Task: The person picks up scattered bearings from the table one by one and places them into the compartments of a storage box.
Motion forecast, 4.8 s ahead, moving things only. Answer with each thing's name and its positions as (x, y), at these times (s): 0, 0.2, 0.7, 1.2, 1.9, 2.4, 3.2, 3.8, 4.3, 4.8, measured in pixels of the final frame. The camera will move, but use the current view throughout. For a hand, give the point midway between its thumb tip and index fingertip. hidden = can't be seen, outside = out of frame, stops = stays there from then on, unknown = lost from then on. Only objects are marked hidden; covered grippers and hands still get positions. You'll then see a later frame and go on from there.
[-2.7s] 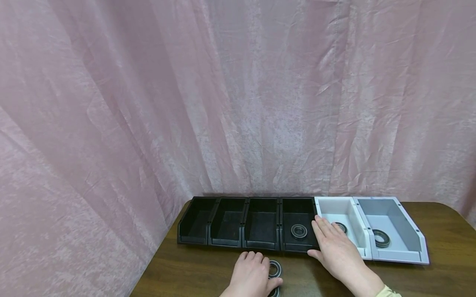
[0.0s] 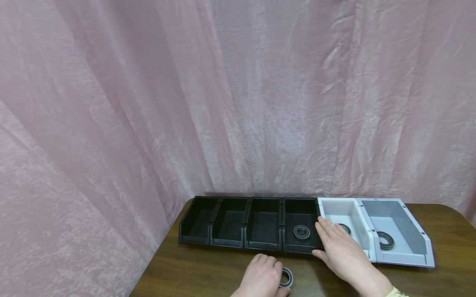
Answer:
steel ball bearing: (284, 277) (286, 278) (282, 269) (269, 246) (265, 231) (265, 225) (267, 223) (268, 224) stops
left hand: (282, 281) (283, 280) (281, 268) (268, 245) (263, 230) (264, 224) (265, 223) (266, 224) stops

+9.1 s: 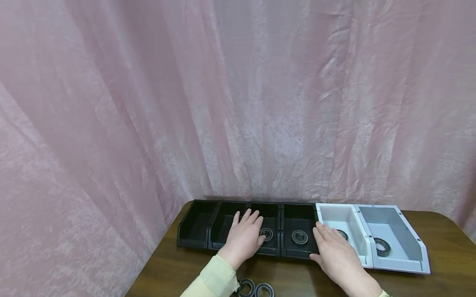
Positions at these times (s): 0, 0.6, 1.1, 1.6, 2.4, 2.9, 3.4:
left hand: (261, 226) (263, 232) (267, 245) (271, 265) (275, 283) (273, 287) (270, 291)

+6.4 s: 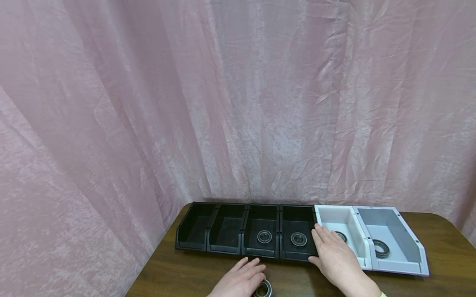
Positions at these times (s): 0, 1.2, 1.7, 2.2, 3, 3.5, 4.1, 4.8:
steel ball bearing: (262, 289) (244, 259) (239, 252) (233, 242) (226, 232) (225, 228) stops
left hand: (263, 292) (245, 260) (239, 252) (233, 243) (226, 232) (225, 229) stops

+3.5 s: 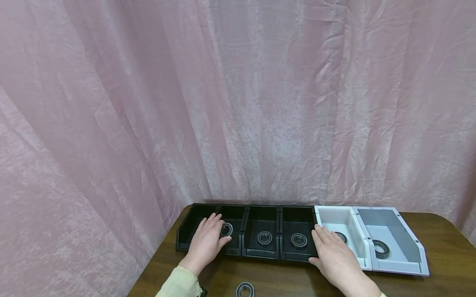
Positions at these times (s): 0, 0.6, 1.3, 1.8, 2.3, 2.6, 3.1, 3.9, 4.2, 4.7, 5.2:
steel ball bearing: (225, 229) (225, 229) (227, 228) (231, 227) (232, 229) (232, 230) (232, 231) (234, 233) stops

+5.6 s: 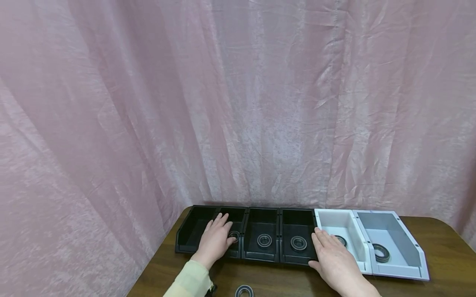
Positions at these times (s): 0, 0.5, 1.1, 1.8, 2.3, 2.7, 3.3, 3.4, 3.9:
left hand: (232, 231) (232, 229) (237, 234) (244, 249) (248, 261) (252, 271) (254, 283) (254, 286) (254, 290)

